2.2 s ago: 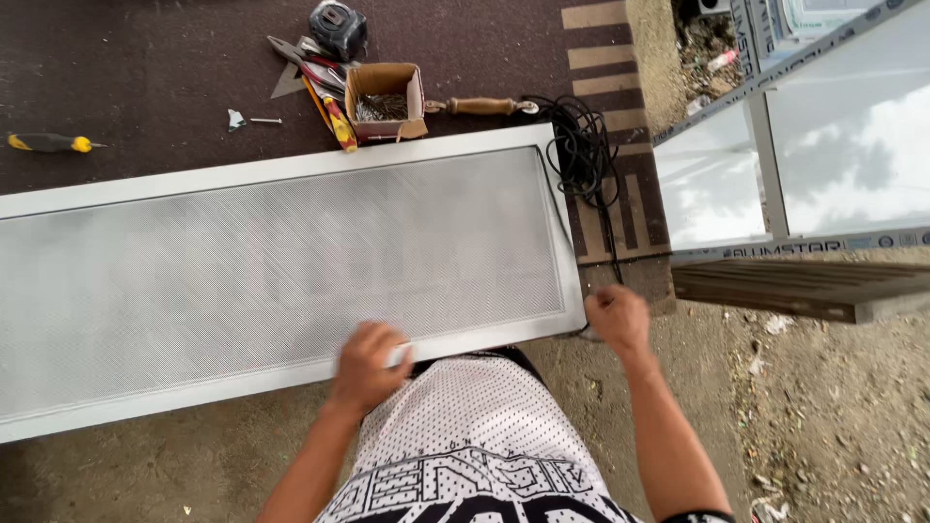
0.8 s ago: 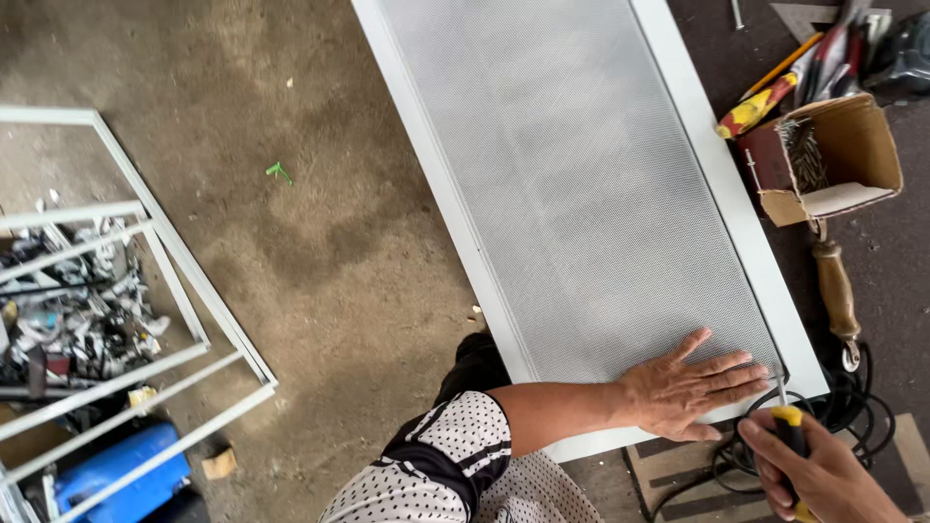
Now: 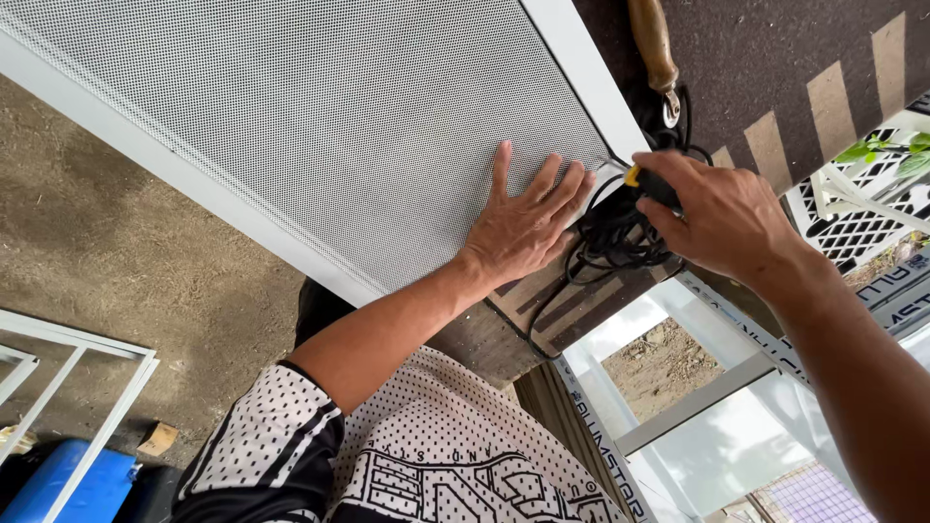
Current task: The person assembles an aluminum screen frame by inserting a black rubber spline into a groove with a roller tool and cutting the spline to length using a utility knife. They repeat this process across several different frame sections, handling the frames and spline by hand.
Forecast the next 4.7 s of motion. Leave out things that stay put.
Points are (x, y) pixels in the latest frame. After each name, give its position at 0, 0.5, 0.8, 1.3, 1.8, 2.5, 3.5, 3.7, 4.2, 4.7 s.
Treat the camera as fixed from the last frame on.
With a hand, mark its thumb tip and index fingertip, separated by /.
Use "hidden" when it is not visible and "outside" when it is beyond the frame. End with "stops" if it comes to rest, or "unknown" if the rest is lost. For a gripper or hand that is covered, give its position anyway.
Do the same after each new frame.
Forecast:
yellow and black screwdriver: (650, 183) (634, 184) (616, 174) (635, 183) (604, 179) (610, 172) (631, 177) (624, 184) (624, 189) (608, 180)
right hand: (647, 205)/(649, 158) (649, 187)/(626, 167) (631, 179)/(629, 177) (635, 193)/(633, 179) (619, 183)/(641, 194) (617, 178)/(628, 180) (629, 185)/(639, 187) (628, 191)/(623, 185) (623, 195)/(624, 191) (618, 186)/(629, 190)

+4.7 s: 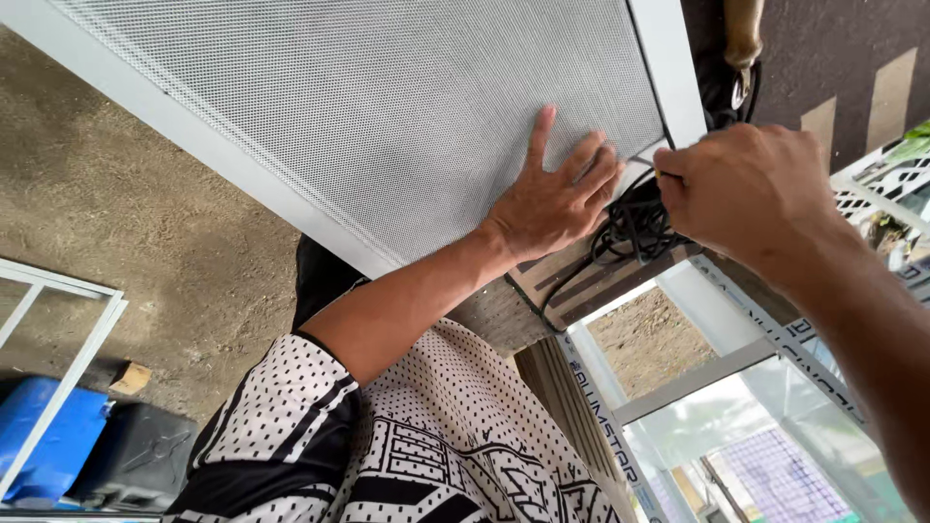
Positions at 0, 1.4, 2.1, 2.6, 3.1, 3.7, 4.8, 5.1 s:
yellow and black screwdriver: (655, 169) (655, 187) (640, 175) (653, 188) (656, 185) (628, 186) (640, 188) (631, 185)
left hand: (604, 216)/(613, 170) (594, 218)/(613, 175) (591, 220)/(609, 175) (599, 219)/(604, 179) (598, 224)/(603, 181) (599, 225)/(602, 184) (575, 208)/(594, 185) (577, 208)/(591, 186)
right hand: (669, 177)/(675, 180) (654, 188)/(652, 181) (644, 189)/(645, 184) (655, 192)/(649, 188) (662, 199)/(670, 207) (642, 200)/(638, 196) (649, 200)/(637, 189) (647, 195)/(639, 199)

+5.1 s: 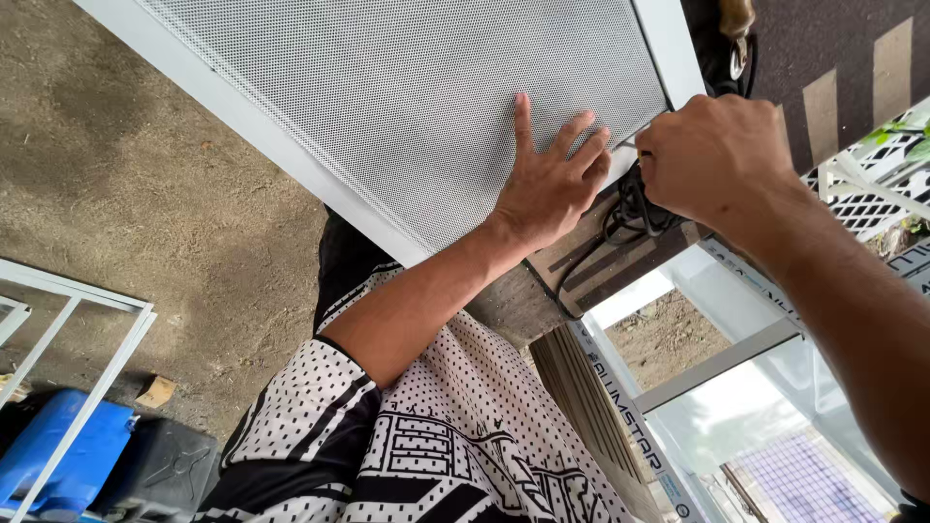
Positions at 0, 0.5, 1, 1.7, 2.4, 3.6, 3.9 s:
yellow and black screwdriver: (639, 151) (849, 26) (860, 38) hidden hidden hidden hidden
wooden-handled spline roller: (737, 17) (737, 17) outside (607, 267) (575, 271) (577, 230) (575, 229)
left hand: (588, 179)/(600, 156) (576, 184)/(604, 155) (559, 236)/(588, 182) (620, 143)/(713, 72) (619, 154)/(720, 68) (540, 208)/(598, 161) (536, 207)/(594, 163)
right hand: (655, 156)/(647, 163) (837, 29)/outside outside (659, 241)/(617, 226) (595, 262)/(589, 248) (613, 186)/(587, 201) (610, 178)/(600, 202)

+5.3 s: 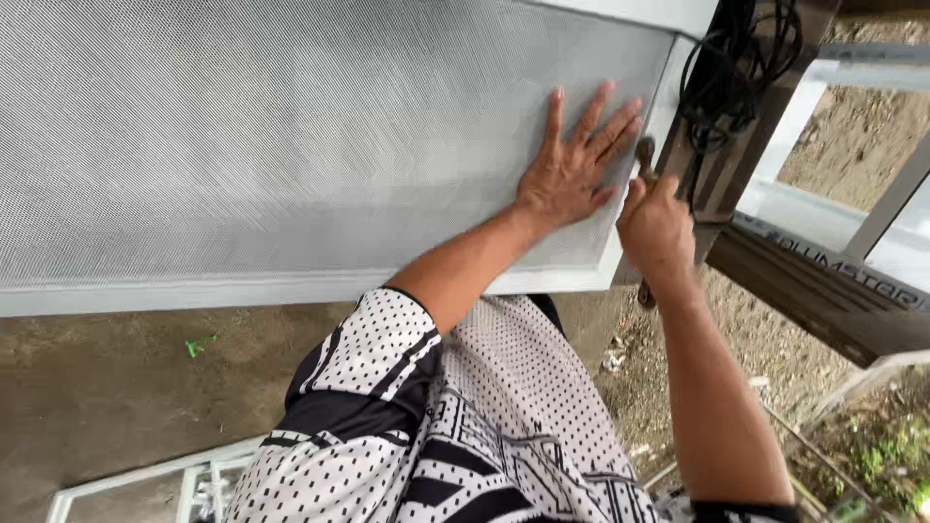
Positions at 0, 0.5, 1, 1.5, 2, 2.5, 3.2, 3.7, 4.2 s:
white aluminum mesh screen frame: (291, 142) (291, 142) (291, 142) (291, 142) (291, 142) (291, 142) (291, 142) (247, 143) (246, 119)
wooden-handled spline roller: (645, 215) (637, 238) (628, 252) (622, 266) (613, 294) (605, 317) (710, 314) (803, 113) (814, 50)
left hand: (616, 191)/(637, 118) (622, 192)/(637, 116) (619, 202)/(638, 121) (620, 198)/(648, 123) (614, 226)/(642, 137) (615, 223)/(644, 135) (611, 268)/(624, 205) (462, 287)/(464, 286) (418, 309)/(429, 273)
right hand: (634, 182)/(658, 193) (624, 204)/(650, 205) (617, 227)/(636, 233) (611, 241)/(630, 252) (602, 276)/(622, 286) (596, 300)/(611, 307) (710, 301)/(699, 298) (791, 105)/(843, 78) (626, 31)/outside

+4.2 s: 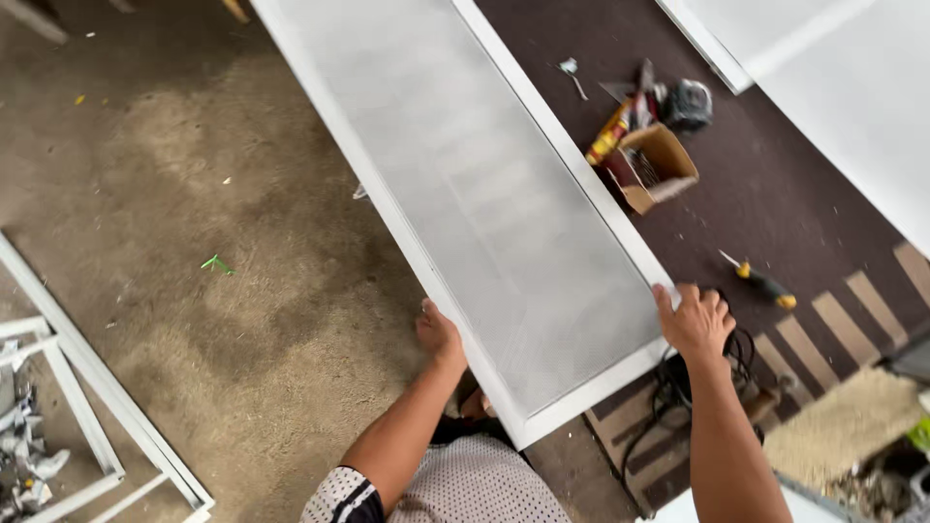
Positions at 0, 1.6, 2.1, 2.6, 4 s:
white aluminum mesh screen frame: (458, 182) (266, 82) (377, 35) outside (453, 131)
black rubber spline bundle: (690, 375) (667, 372) (642, 364) (433, 399) (189, 256)
wooden-handled spline roller: (759, 404) (630, 425) (519, 435) (383, 447) (138, 253)
left hand: (423, 299)/(443, 307) (71, 106)/(112, 126) unknown
right hand: (658, 293)/(683, 286) (640, 391)/(700, 419) (635, 377)/(663, 393) (415, 410)/(440, 428) (152, 250)/(183, 266)

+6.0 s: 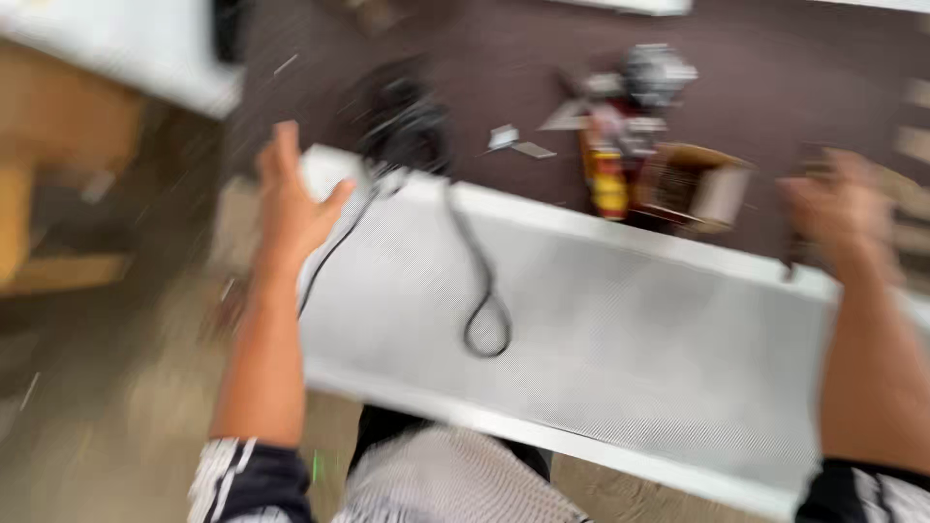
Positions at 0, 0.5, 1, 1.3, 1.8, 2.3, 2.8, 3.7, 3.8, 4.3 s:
white aluminum mesh screen frame: (625, 341) (625, 341) (502, 308) (378, 289) stops
black rubber spline bundle: (404, 128) (408, 134) (395, 144) (448, 285) (310, 251) (306, 242) (340, 153) (339, 219) (350, 155) (354, 149)
yellow and black screwdriver: hidden hidden hidden hidden hidden outside (302, 398) (295, 388) (294, 387) (290, 380)
left hand: (348, 191)/(290, 136) (287, 347)/(274, 344) (274, 353)/(274, 339) (259, 344)/(253, 339) (275, 343)/(274, 346) (249, 345)/(265, 349) (239, 342)/(263, 348) (264, 341)/(270, 338) (262, 337)/(270, 338) (255, 338)/(262, 343)

